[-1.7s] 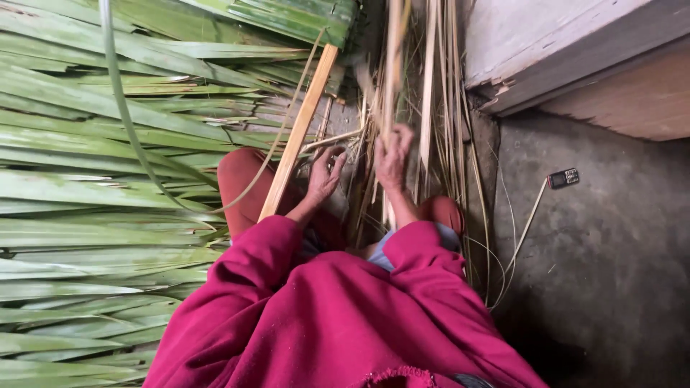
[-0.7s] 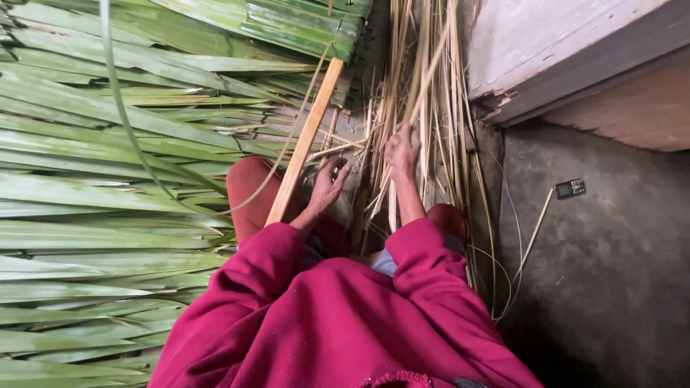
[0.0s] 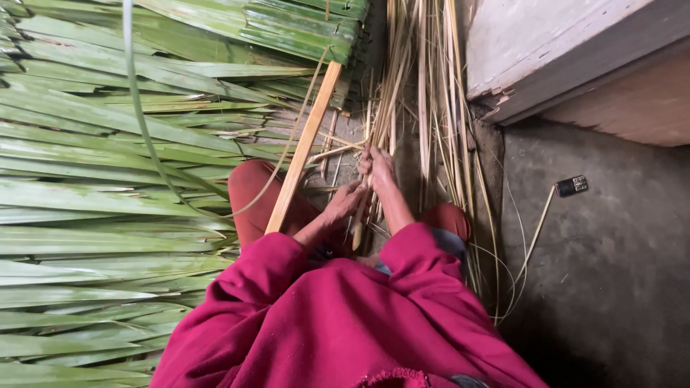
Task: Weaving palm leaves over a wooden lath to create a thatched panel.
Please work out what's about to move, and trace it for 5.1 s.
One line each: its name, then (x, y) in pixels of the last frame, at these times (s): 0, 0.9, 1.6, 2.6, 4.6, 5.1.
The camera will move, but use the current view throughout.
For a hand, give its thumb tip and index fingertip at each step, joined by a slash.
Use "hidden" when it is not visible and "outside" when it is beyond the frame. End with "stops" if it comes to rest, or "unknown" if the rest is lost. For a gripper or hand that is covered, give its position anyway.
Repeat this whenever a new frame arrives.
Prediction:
thin yellow-green strip: hidden hidden hidden (475, 109) (552, 122) (488, 94)
left hand: (365, 183)/(367, 185) (356, 162)/(349, 150) (360, 161)/(349, 149) (359, 167)/(353, 158) (393, 219)/(388, 218) (428, 89)/(436, 92)
right hand: (374, 143)/(368, 145) (384, 145)/(399, 145) (357, 137)/(369, 139) (451, 167)/(456, 166) unknown

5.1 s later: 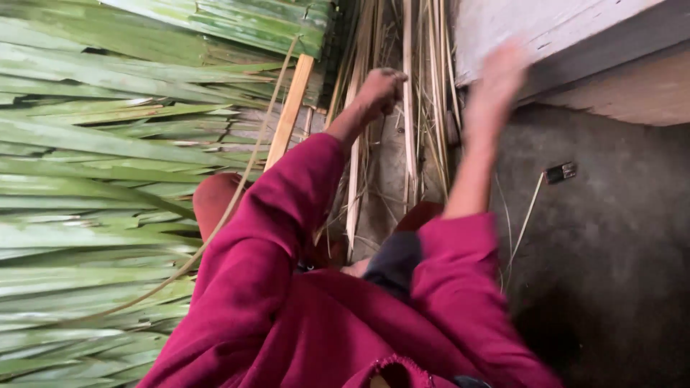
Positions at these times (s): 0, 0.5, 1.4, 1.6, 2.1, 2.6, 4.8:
thin yellow-green strip: (462, 78) (392, 53) (380, 139) (383, 129) (380, 90) outside hidden
right hand: (495, 61)/(507, 47) (368, 149)/(358, 153) (397, 99)/(388, 98) (407, 86)/(397, 85) (395, 87)/(389, 89) (388, 8)/outside unknown

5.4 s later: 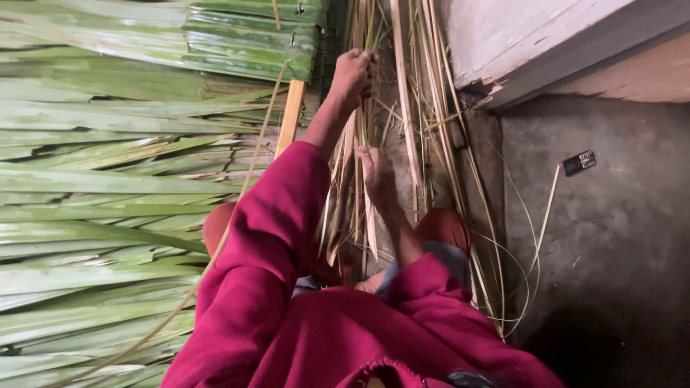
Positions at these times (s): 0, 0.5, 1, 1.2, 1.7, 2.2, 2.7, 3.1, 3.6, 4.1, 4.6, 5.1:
bundle of long pale strips: (437, 102) (437, 102) (437, 102) (437, 102) (437, 102) (437, 102) (437, 102) (437, 102) (437, 102) (437, 102) (437, 102) (436, 124)
thin yellow-green strip: (365, 113) (408, 92) (334, 99) hidden hidden hidden hidden hidden hidden hidden hidden hidden
left hand: (368, 52)/(373, 60) (370, 119)/(380, 122) (352, 150)/(361, 155) (346, 164)/(351, 169) (346, 204)/(352, 213) (357, 233)/(351, 223) (343, 227)/(343, 220) (334, 225)/(335, 219) (328, 216)/(325, 211) (328, 217)/(325, 211) (326, 215)/(323, 209) (317, 214)/(309, 201)
right hand: (364, 154)/(359, 151) (435, 48)/(417, 48) (436, 37)/(424, 40) (415, 54)/(397, 50) (380, 85)/(373, 84) (344, 176)/(342, 179) (434, 69)/(437, 70) (404, 117)/(398, 118) (403, 118)/(399, 114) (322, 161)/(361, 147) (349, 158)/(364, 153) (415, 147)/(429, 131)

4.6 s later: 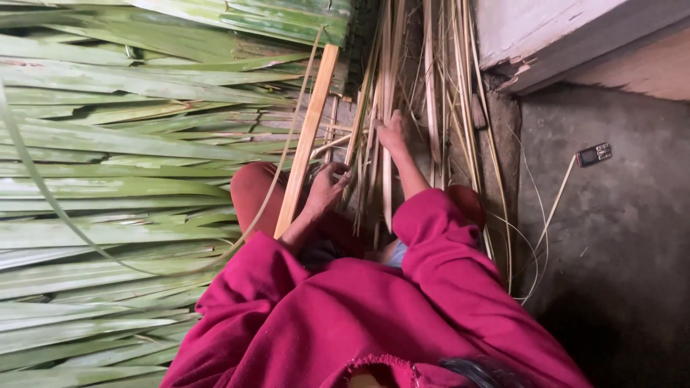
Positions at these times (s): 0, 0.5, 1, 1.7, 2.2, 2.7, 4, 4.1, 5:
bundle of dry tan strips: (382, 97) (382, 97) (382, 97) (382, 97) (382, 97) (382, 97) (382, 97) (382, 97) (376, 114)
bundle of long pale strips: (458, 95) (474, 90) (469, 82) (463, 85) (464, 87) (451, 113) stops
left hand: (348, 174)/(345, 169) (339, 171)/(331, 158) (338, 171)/(329, 159) (339, 166)/(328, 156) (336, 167)/(325, 155) (338, 166)/(328, 155) (338, 165)/(327, 155) (336, 166)/(326, 155) (320, 155)/(305, 147)
right hand: (375, 120)/(391, 117) (445, 118)/(462, 102) (438, 110)/(453, 102) (431, 94)/(422, 97) (454, 103)/(452, 102) (445, 107)/(450, 95) (427, 109)/(422, 103) (418, 119)/(416, 111) (360, 149)/(365, 139)

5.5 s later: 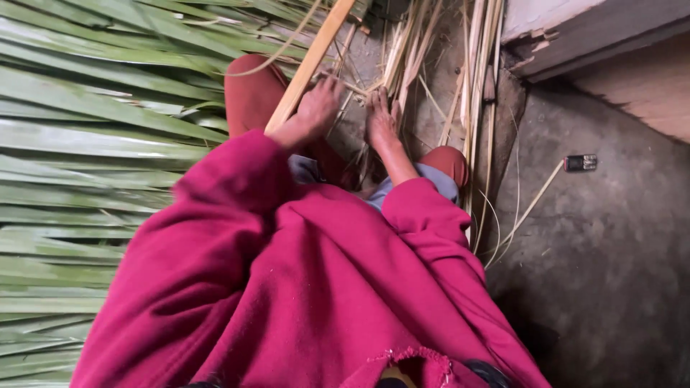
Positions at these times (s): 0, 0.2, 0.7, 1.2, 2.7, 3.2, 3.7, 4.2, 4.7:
wooden lath with woven palm leaf panel: (332, 22) (332, 22) (332, 22) (332, 22) outside outside outside stops
bundle of dry tan strips: (404, 59) (399, 64) (405, 62) (405, 62) (455, 6) (451, 49) (445, 51) (443, 31) (441, 28)
left hand: (336, 106)/(338, 93) (292, 123)/(297, 114) (244, 129)/(244, 124) (233, 149)/(230, 138) (366, 41)/(361, 60) (361, 49)/(354, 30) (363, 92)/(365, 65) (374, 131)/(382, 108) (370, 121)/(374, 114)
right hand: (367, 123)/(368, 96) (365, 130)/(367, 97) (361, 133)/(367, 98) (360, 135)/(369, 97) (407, 53)/(436, 20) (445, 56)/(465, 43) (439, 48)/(456, 40) (400, 71)/(435, 47) (396, 75)/(423, 53)

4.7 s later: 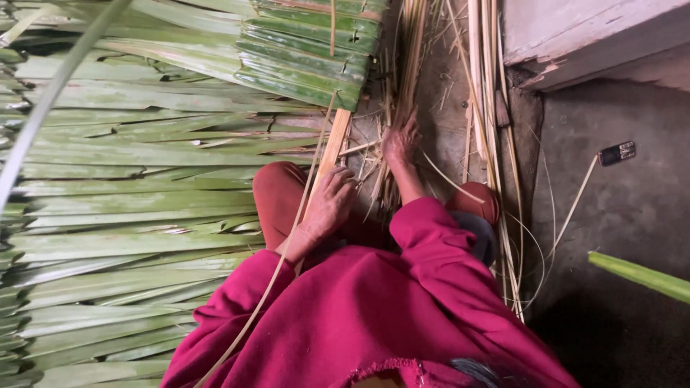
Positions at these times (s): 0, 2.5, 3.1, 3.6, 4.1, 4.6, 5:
wooden lath with woven palm leaf panel: (330, 83) (318, 87) (300, 91) stops
bundle of dry tan strips: (405, 92) (336, 124) stops
long green palm leaf: hidden hidden (342, 172) (368, 140) (376, 136) (375, 158) (386, 163)
long curved stitching strip: (246, 327) (246, 327) (461, 271) (534, 253) (422, 325) stops
left hand: (357, 190)/(358, 184) (332, 166)/(327, 155) (343, 174)/(349, 175) (271, 120)/(274, 130) (273, 114)/(282, 125) (282, 119)/(287, 126) (285, 121)/(289, 125)
right hand: (385, 130)/(404, 107) (424, 185)/(416, 179) (273, 127)/(274, 70) (340, 193)/(339, 182) (309, 195)/(311, 180) (482, 193)/(517, 177) (532, 195)/(532, 189)

